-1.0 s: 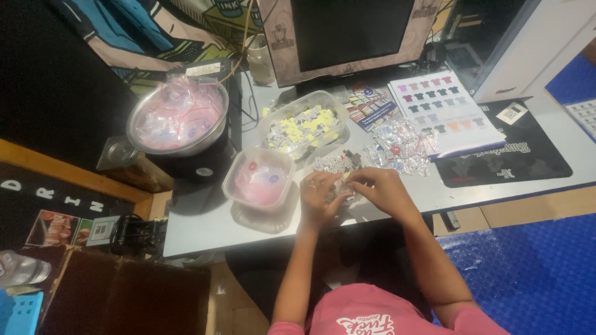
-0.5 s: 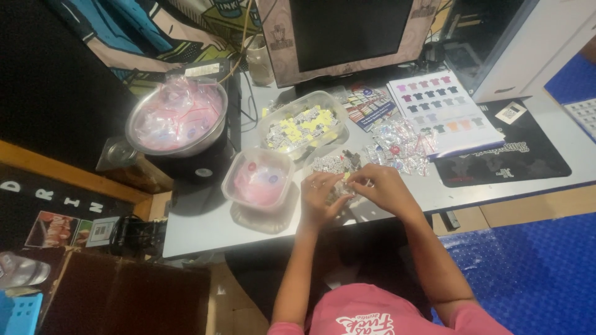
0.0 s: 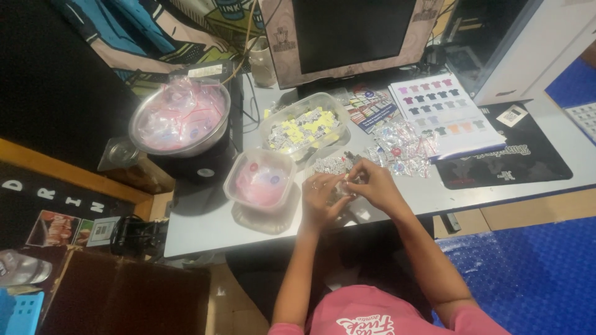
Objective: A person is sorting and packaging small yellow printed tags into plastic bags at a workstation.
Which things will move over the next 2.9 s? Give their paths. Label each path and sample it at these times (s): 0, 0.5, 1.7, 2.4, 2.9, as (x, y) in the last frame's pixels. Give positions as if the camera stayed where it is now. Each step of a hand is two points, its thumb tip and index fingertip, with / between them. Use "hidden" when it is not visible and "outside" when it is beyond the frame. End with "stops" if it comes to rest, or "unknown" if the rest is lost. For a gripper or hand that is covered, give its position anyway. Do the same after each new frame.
left hand: (354, 197)/(343, 176) (351, 196)/(341, 175) (350, 195)/(341, 176) (340, 189)/(322, 170) (335, 187)/(330, 178)

